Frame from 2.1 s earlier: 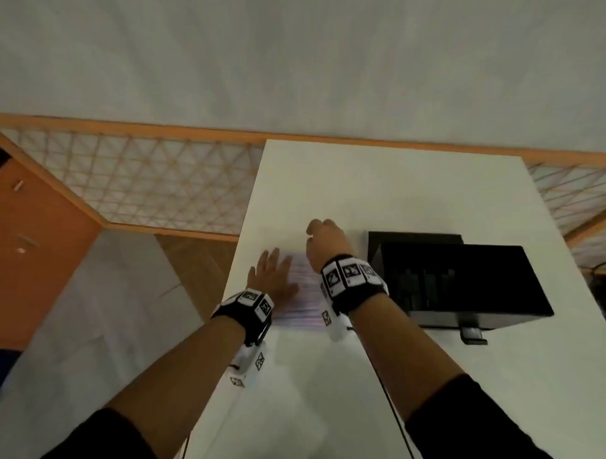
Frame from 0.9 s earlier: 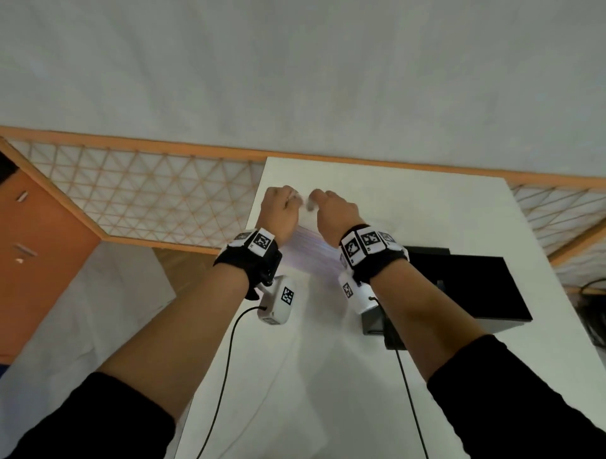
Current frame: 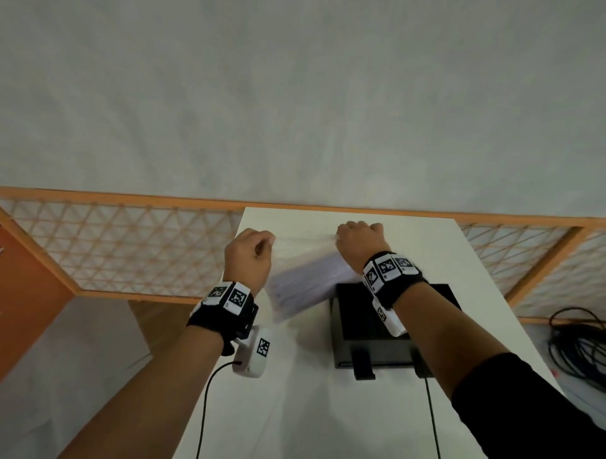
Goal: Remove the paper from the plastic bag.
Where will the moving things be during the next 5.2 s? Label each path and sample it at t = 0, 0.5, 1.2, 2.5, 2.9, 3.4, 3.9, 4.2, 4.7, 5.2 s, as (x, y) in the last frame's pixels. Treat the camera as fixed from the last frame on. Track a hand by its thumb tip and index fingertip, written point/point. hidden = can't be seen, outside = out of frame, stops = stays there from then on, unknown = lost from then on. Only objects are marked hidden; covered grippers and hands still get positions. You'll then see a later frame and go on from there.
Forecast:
bundle of pink and purple paper straws: (314, 283) (335, 282) (343, 313) (358, 268) (363, 272) (390, 247) (415, 262) (429, 286) (451, 297) (453, 310)
clear plastic bag: (311, 270) (329, 273) (341, 292) (363, 270) (369, 277) (384, 261) (397, 275) (405, 288) (416, 285) (417, 287)
left hand: (267, 239)/(272, 239) (289, 261)/(295, 251) (342, 252)/(348, 265) (350, 270)/(385, 219) (377, 288)/(407, 272) (327, 242)/(322, 258) (359, 278)/(337, 245) (369, 290)/(355, 251) (396, 237)/(379, 250) (405, 220)/(403, 231)
right hand: (348, 240)/(344, 235) (365, 232)/(355, 231) (341, 248)/(343, 264) (379, 227)/(401, 231) (389, 274)/(389, 271) (432, 263)/(427, 250) (439, 307)/(436, 279) (452, 292)/(456, 245) (465, 264)/(455, 269) (472, 271)/(461, 273)

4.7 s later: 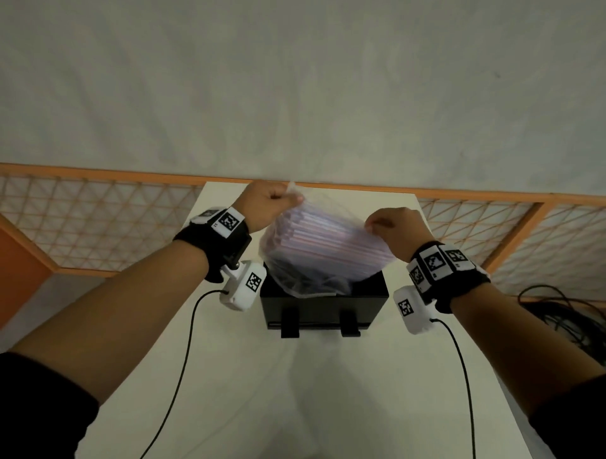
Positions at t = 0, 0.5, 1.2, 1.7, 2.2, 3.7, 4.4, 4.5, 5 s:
bundle of pink and purple paper straws: (328, 246) (321, 254) (322, 263) (316, 257) (310, 267) (309, 268) (315, 274) (320, 273) (323, 275)
clear plastic bag: (322, 243) (317, 243) (321, 240) (320, 242) (315, 258) (342, 258) (334, 257) stops
left hand: (302, 196)/(291, 210) (307, 178)/(307, 189) (334, 173)/(337, 181) (267, 220)/(278, 230) (267, 233)/(280, 244) (270, 228)/(263, 228) (297, 242)/(297, 231) (304, 237)/(304, 226) (297, 245)/(294, 223)
right hand: (376, 224)/(367, 230) (379, 230)/(369, 233) (358, 254)/(361, 238) (346, 252)/(350, 236) (342, 258)/(344, 245) (335, 244)/(339, 238) (365, 286)/(365, 237) (374, 275)/(375, 267) (379, 249)/(373, 242)

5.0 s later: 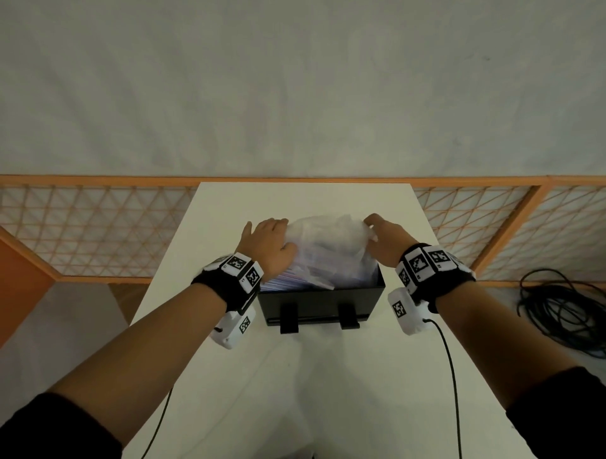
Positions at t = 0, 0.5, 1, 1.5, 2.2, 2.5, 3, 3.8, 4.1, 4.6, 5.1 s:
clear plastic bag: (329, 250) (332, 252) (347, 250) (348, 240) (343, 245) (344, 244) (342, 243) (347, 236) (346, 229) (357, 228) (364, 211)
left hand: (288, 240)/(285, 218) (310, 242)/(309, 225) (322, 295)/(320, 232) (313, 296)/(316, 235) (288, 204)/(267, 187) (276, 219)/(279, 244) (320, 291)/(308, 239) (302, 294)/(301, 239) (294, 291)/(297, 237) (310, 285)/(304, 229) (277, 234)/(284, 247)
right hand: (372, 239)/(366, 233) (331, 268)/(335, 217) (359, 234)/(354, 203) (360, 212)/(351, 191) (373, 244)/(374, 234) (378, 238)/(367, 227) (359, 227)/(364, 228) (375, 259)/(379, 220) (381, 222)/(387, 219) (387, 193)/(398, 204) (399, 180)/(415, 193)

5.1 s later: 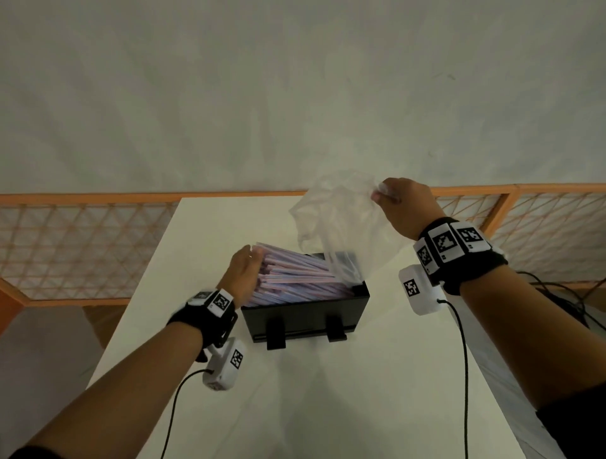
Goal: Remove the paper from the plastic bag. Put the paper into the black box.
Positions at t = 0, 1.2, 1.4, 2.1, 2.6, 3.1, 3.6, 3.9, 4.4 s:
bundle of pink and purple paper straws: (298, 279) (294, 278) (294, 278) (282, 277) (284, 285) (288, 283) (294, 285) (301, 284) (296, 281)
clear plastic bag: (345, 222) (295, 194) (273, 199) (198, 259) (202, 275) stops
left hand: (261, 247)/(267, 260) (313, 207)/(314, 207) (287, 201)/(292, 204) (205, 273)/(188, 266) (238, 251)/(232, 240) (243, 240)/(251, 248) (309, 333)/(318, 257) (295, 327)/(310, 256) (278, 309)/(297, 256)
right hand: (377, 192)/(391, 203) (315, 221)/(312, 220) (293, 224)/(286, 209) (309, 295)/(316, 256) (310, 309)/(320, 268) (318, 298)/(320, 268) (319, 297)/(313, 272) (319, 324)/(323, 308) (307, 349)/(312, 314)

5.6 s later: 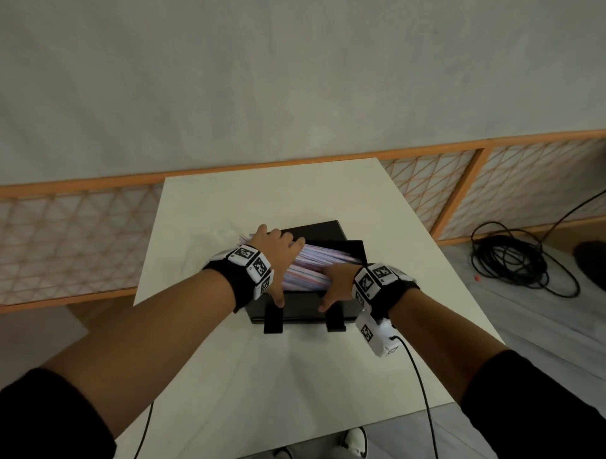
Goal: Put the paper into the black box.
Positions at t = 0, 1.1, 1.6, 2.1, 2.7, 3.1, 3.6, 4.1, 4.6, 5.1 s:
left hand: (285, 304)/(302, 235) (261, 222)/(235, 209) (300, 295)/(303, 228) (301, 306)/(309, 233) (293, 302)/(306, 231) (290, 302)/(306, 231) (288, 301)/(305, 230) (289, 299)/(297, 228) (298, 291)/(296, 227) (298, 296)/(293, 237)
right hand: (317, 309)/(321, 275) (315, 282)/(322, 242) (319, 280)/(312, 247) (323, 309)/(318, 285) (307, 315)/(312, 276) (299, 313)/(314, 283) (299, 306)/(310, 275) (311, 298)/(308, 270) (323, 271)/(315, 252) (321, 274)/(313, 257)

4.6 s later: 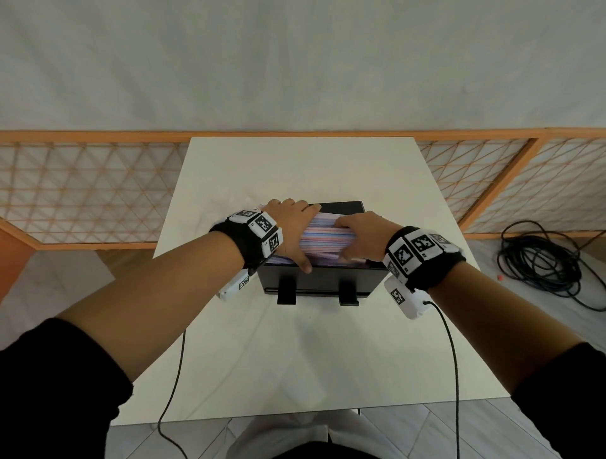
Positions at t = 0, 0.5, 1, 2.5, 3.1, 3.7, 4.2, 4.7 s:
bundle of pink and purple paper straws: (319, 237) (316, 241) (323, 243) (313, 239) (302, 240) (317, 239) stops
left hand: (311, 271)/(317, 205) (311, 276)/(313, 214) (308, 278)/(319, 207) (343, 278)/(338, 200) (278, 186)/(266, 188) (314, 276)/(327, 203) (318, 256)/(334, 212) (307, 285)/(328, 212)
right hand: (341, 254)/(334, 233) (337, 257)/(331, 238) (353, 230)/(358, 215) (344, 227)/(347, 230) (328, 254)/(340, 224) (329, 262)/(329, 228) (333, 291)/(332, 254) (324, 292)/(332, 258)

